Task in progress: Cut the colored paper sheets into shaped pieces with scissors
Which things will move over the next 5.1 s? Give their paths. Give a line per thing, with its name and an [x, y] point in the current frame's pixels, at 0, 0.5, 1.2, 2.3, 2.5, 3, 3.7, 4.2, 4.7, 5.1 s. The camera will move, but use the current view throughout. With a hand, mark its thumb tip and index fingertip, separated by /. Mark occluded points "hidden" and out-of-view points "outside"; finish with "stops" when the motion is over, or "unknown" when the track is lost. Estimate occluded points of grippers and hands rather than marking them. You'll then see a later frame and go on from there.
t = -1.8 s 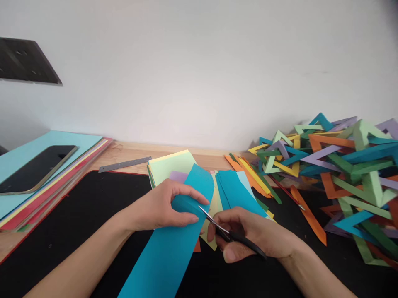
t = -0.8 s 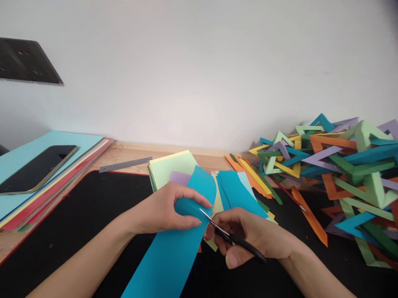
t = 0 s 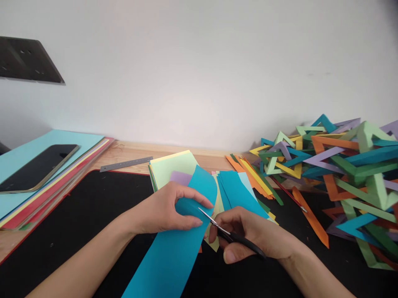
long blue paper strip: [173, 250] [177, 250] [178, 249] [182, 249] stops
left hand: [203, 223]/[213, 209] [204, 225]/[213, 210] [204, 227]/[215, 211] [207, 230]/[218, 215] [206, 232]/[217, 216] [207, 230]/[217, 215] [210, 233]/[220, 218] stops
right hand: [226, 266]/[211, 249] [224, 267]/[211, 246] [225, 267]/[210, 246] [224, 268]/[218, 243] [224, 267]/[219, 244] [222, 266]/[214, 246] [231, 284]/[215, 252] [224, 268]/[215, 253] [222, 269]/[214, 252] [220, 267]/[209, 250]

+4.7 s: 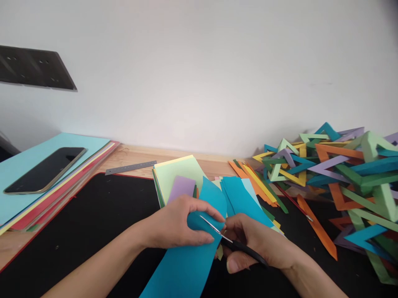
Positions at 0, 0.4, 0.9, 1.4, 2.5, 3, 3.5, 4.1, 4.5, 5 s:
long blue paper strip: [187, 257] [187, 258] [188, 260] [190, 260] [195, 257] stops
right hand: [228, 277]/[219, 259] [227, 275]/[214, 258] [228, 276]/[218, 262] [226, 273]/[223, 263] [229, 273]/[231, 259] [228, 271]/[229, 262] [229, 277]/[232, 261] [229, 284]/[228, 255] [224, 279]/[234, 259] [225, 278]/[231, 258]

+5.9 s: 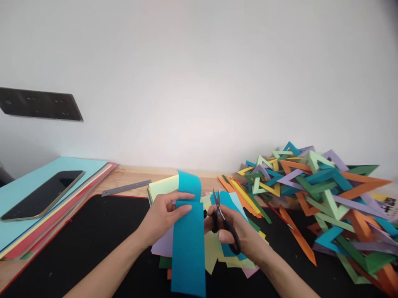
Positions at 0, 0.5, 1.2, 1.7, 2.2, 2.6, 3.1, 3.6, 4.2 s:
black-handled scissors: [222, 220] [243, 201] [245, 209] [231, 204] [219, 209] [218, 209] [225, 209] [231, 209] [237, 211]
long blue paper strip: [188, 246] [224, 205] [232, 208] stops
short blue paper piece: [190, 185] [191, 170] [246, 248] stops
long purple paper strip: [163, 243] [163, 243] [163, 243] [183, 223] [181, 223] [184, 220] [188, 242] hidden [214, 264]
left hand: [194, 206]/[196, 199] [196, 201]/[195, 190] [184, 219]/[171, 191] [178, 224]/[174, 191] [178, 224]/[174, 193] [175, 223]/[176, 190] [187, 198]/[180, 181] [202, 236]/[202, 192] [209, 218]/[210, 205]
right hand: [216, 238]/[211, 221] [223, 201]/[228, 198] [247, 210]/[248, 209] [222, 201]/[221, 197] [212, 210]/[213, 205] [211, 211]/[212, 207] [212, 213]/[210, 201] [217, 210]/[214, 201] [216, 211]/[223, 204]

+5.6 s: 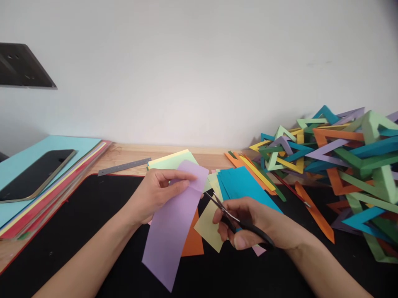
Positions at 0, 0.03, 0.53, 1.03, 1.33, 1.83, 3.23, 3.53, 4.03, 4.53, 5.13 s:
black-handled scissors: [230, 219] [230, 219] [229, 225] [228, 227] stops
long purple paper strip: [173, 223] [171, 224] [173, 237] [173, 243] [173, 243] [173, 244] [174, 245] [175, 246] stops
left hand: [193, 183]/[197, 179] [194, 184]/[197, 180] [201, 201]/[208, 193] [199, 207]/[210, 201] [196, 207]/[209, 200] [196, 210]/[210, 202] [198, 210]/[210, 198] [198, 213]/[212, 199] [199, 213]/[213, 199] [199, 212]/[213, 198] [201, 216]/[214, 199]
right hand: [234, 247]/[217, 226] [232, 246]/[216, 227] [225, 249]/[213, 233] [227, 255]/[216, 238] [227, 253]/[215, 237] [226, 255]/[215, 237] [227, 257]/[217, 238] [231, 266]/[214, 237] [227, 260]/[214, 238] [226, 259]/[216, 241] [225, 258]/[214, 239]

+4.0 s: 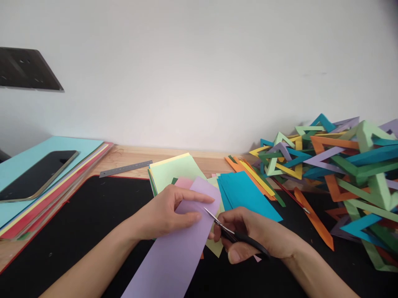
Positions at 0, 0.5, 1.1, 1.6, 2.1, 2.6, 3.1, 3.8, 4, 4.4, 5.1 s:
long purple paper strip: [177, 248] [178, 248] [179, 250] [180, 250] [180, 250] [181, 250] [187, 254] [187, 254] [187, 254] [186, 255] [189, 250]
left hand: [201, 216]/[214, 203] [201, 215]/[214, 201] [203, 219]/[215, 202] [202, 221]/[216, 203] [203, 219]/[216, 202] [203, 220]/[217, 202] [204, 228]/[220, 206] [206, 229]/[220, 207] [205, 230]/[220, 208] [206, 231]/[220, 209] [213, 224]/[217, 207]
right hand: [228, 264]/[215, 242] [227, 262]/[217, 244] [225, 262]/[215, 243] [226, 263]/[215, 244] [224, 262]/[215, 243] [223, 261]/[216, 243] [229, 269]/[216, 247] [226, 267]/[211, 252] [225, 265]/[210, 251] [225, 269]/[213, 254] [224, 259]/[218, 248]

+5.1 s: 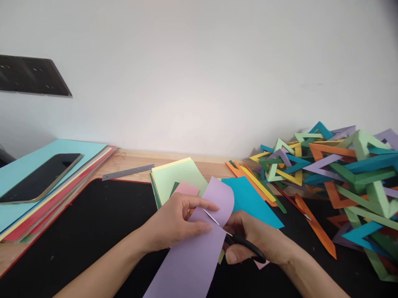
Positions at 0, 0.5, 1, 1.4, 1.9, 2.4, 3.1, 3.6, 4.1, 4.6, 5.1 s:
black-handled scissors: [231, 236] [231, 236] [231, 236] [231, 235] [231, 236] [232, 237] [231, 234] [233, 217] [254, 195] [240, 196] [237, 198]
long purple paper strip: [192, 255] [193, 255] [193, 255] [193, 254] [195, 256] [196, 256] [194, 252] [199, 230] [241, 244] [279, 257] [279, 257]
short purple paper piece: hidden hidden hidden hidden hidden hidden hidden [189, 166] [231, 197] [238, 219] [238, 219]
pink paper strip: [187, 190] [187, 190] [187, 190] [187, 190] [187, 190] [187, 190] [187, 190] [187, 190] [187, 190] [185, 205] [186, 205]
left hand: [216, 228]/[220, 212] [216, 231]/[220, 211] [215, 231]/[220, 211] [215, 230]/[220, 211] [217, 233]/[223, 214] [216, 233]/[222, 213] [215, 226]/[218, 207] [200, 191]/[193, 171] [247, 268]/[241, 214] [188, 210]/[176, 178] [184, 214]/[176, 182]
right hand: [227, 264]/[220, 253] [227, 261]/[216, 253] [224, 259]/[212, 252] [226, 262]/[216, 254] [226, 267]/[220, 253] [225, 263]/[219, 253] [225, 263]/[223, 254] [216, 242]/[222, 218] [254, 200]/[252, 197] [232, 199]/[235, 191] [228, 199]/[230, 191]

